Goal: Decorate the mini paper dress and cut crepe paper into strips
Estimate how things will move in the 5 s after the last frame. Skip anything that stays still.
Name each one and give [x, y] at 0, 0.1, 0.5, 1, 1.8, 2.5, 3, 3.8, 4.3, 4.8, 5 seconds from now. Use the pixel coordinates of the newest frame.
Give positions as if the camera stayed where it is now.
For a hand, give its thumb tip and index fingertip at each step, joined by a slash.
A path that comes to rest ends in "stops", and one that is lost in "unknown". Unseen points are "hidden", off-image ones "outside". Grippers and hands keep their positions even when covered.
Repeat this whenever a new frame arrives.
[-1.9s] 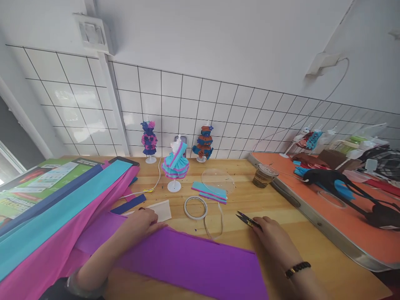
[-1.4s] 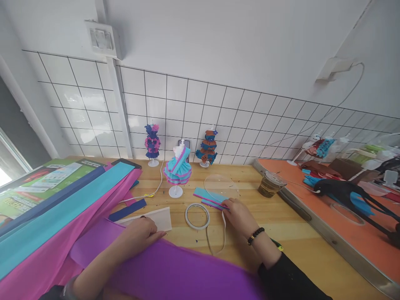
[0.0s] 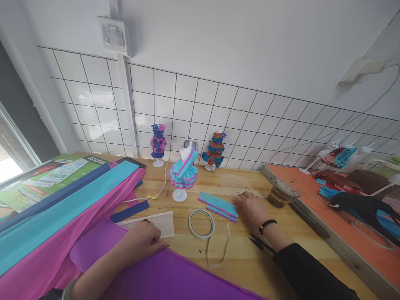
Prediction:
turquoise paper strip with pink edge: [218, 203] [218, 203] [214, 201] [219, 196] [179, 241] [175, 219] stops
left hand: [167, 241]/[153, 249] [167, 242]/[153, 249] [167, 243]/[153, 249] [166, 243]/[155, 247] [168, 226]/[169, 228] [161, 215]/[162, 215] [160, 217]/[160, 216] [154, 224]/[155, 222] [153, 223]/[156, 222] [150, 219]/[153, 220] [146, 213]/[153, 219]

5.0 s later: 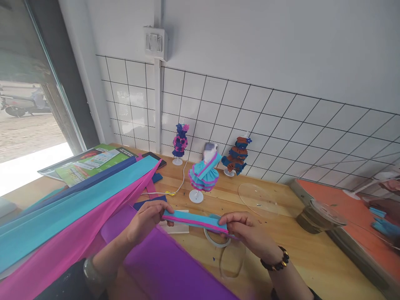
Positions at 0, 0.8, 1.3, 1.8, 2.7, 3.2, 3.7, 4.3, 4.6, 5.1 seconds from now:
turquoise paper strip with pink edge: [195, 220] [192, 220] [184, 220] [186, 229] [187, 233] [184, 224] [194, 234] [207, 176] [208, 162] [207, 156]
left hand: [167, 207]/[173, 214] [176, 210]/[172, 201] [183, 214]/[183, 205] [187, 224]/[189, 213] [185, 218]/[186, 220] [182, 207]/[180, 208] [204, 210]/[204, 173] [196, 165]/[196, 167] [205, 146]/[202, 142] [204, 140]/[202, 131]
right hand: [226, 226]/[220, 228] [210, 234]/[208, 233] [196, 242]/[201, 249] [190, 242]/[196, 258] [188, 251]/[192, 268] [201, 226]/[198, 244] [201, 190]/[204, 198] [220, 181]/[219, 179] [218, 177]/[212, 175] [217, 170]/[212, 177]

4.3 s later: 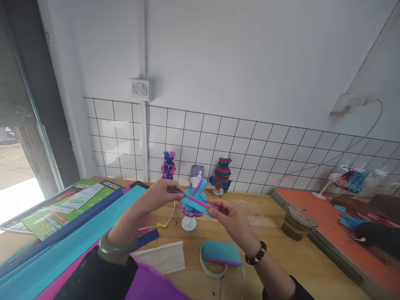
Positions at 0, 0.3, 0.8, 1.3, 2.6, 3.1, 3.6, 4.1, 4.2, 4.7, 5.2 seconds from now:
turquoise paper strip with pink edge: [196, 204] [196, 190] [194, 184] [194, 184] [196, 185] [196, 186] [195, 185] [193, 184] [193, 183] stops
left hand: [186, 196]/[186, 196] [191, 176]/[189, 171] [190, 170]/[187, 161] [192, 170]/[190, 161] [197, 172]/[195, 164] [199, 174]/[198, 165] [194, 170]/[191, 161] [191, 168]/[185, 153] [191, 167]/[186, 152] [192, 166]/[186, 153] [194, 169]/[186, 157]
right hand: [208, 208]/[207, 204] [206, 204]/[201, 202] [205, 197]/[201, 203] [202, 200]/[199, 205] [200, 196]/[201, 192] [200, 197]/[199, 193] [201, 199]/[202, 190] [200, 199]/[198, 200] [200, 197]/[197, 198] stops

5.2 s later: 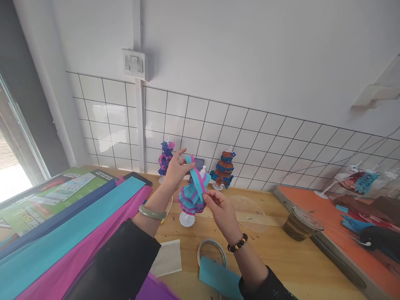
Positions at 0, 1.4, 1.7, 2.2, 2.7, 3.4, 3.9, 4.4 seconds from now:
turquoise paper strip with pink edge: [198, 179] [200, 182] [200, 182] [199, 182] [198, 181] [196, 183] [199, 187] [197, 187]
left hand: [196, 164]/[186, 150] [200, 176]/[199, 167] [200, 181]/[199, 174] [189, 168]/[197, 173] [203, 190]/[201, 179] [201, 192]/[202, 182] [199, 201]/[204, 181] [200, 195]/[205, 180]

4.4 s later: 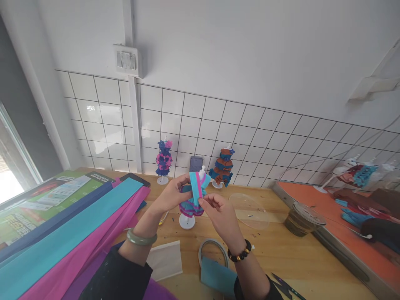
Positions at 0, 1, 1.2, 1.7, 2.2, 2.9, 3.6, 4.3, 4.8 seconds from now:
turquoise paper strip with pink edge: [196, 186] [198, 186] [198, 187] [198, 182] [199, 183] [200, 184] [189, 199] [192, 203] [194, 203]
turquoise and pink paper dress on mini mannequin: [193, 199] [194, 199] [194, 199] [195, 200] [196, 200] [200, 203] [194, 210] [196, 212] [198, 212]
left hand: [199, 194]/[203, 178] [199, 194]/[204, 182] [199, 195]/[204, 183] [205, 195]/[205, 183] [206, 194]/[205, 182] [203, 198]/[199, 184] [189, 208]/[192, 204] [191, 211]/[198, 198] [193, 211]/[198, 203]
right hand: [200, 199]/[200, 203] [203, 196]/[201, 199] [205, 195]/[202, 198] [204, 195]/[202, 200] [208, 197]/[207, 189] [212, 194]/[204, 185] [203, 204]/[196, 190] [206, 202]/[199, 192] [213, 199]/[203, 192]

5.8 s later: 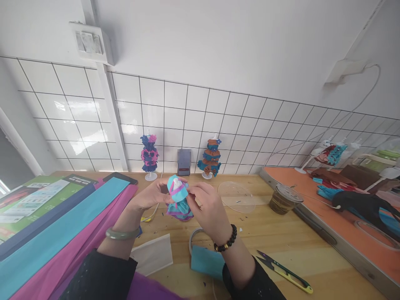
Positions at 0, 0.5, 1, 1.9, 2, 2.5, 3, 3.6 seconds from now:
turquoise paper strip with pink edge: [178, 193] [180, 180] [190, 178] [188, 181] [188, 181] [189, 181] [185, 177] [185, 178]
turquoise and pink paper dress on mini mannequin: [180, 203] [183, 197] [186, 195] [182, 197] stops
left hand: [177, 201]/[186, 183] [184, 193]/[188, 184] [193, 192]/[192, 180] [180, 178]/[187, 172] [179, 177]/[188, 174] [179, 176]/[183, 165] [190, 184]/[189, 167] [190, 190]/[192, 175]
right hand: [191, 194]/[184, 194] [190, 195]/[186, 193] [191, 188]/[190, 184] [192, 190]/[188, 186] [192, 190]/[188, 187] [191, 190]/[188, 186] [190, 190]/[185, 185] [191, 190]/[186, 190]

